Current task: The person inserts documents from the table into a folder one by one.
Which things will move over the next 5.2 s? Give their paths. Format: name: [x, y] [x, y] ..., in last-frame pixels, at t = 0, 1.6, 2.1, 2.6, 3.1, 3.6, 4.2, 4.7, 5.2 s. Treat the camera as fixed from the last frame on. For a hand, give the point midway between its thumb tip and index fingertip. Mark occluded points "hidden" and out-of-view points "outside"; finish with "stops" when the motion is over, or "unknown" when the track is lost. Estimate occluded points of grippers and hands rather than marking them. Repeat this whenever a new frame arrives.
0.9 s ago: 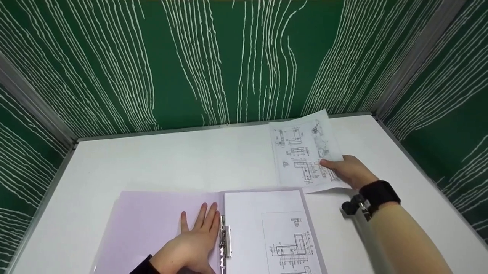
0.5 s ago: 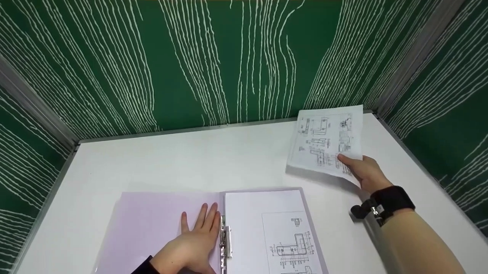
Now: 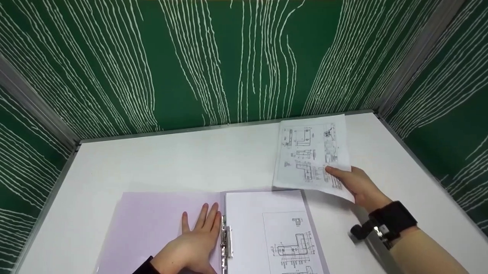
white sheet with technical drawings: [313, 155] hidden [272, 236] stops

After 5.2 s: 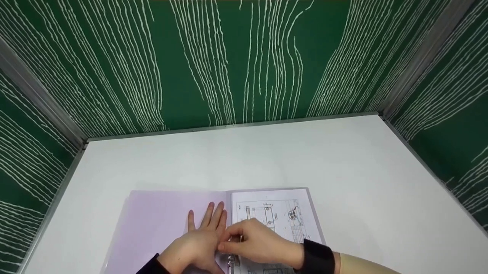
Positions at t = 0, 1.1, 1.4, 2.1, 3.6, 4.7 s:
lilac plastic folder with metal clip: [221, 237] [221, 237] [221, 237] [218, 237] [260, 233] [274, 233]
right hand: [229, 246] [243, 267] [244, 266] [289, 251] [329, 243] [336, 241]

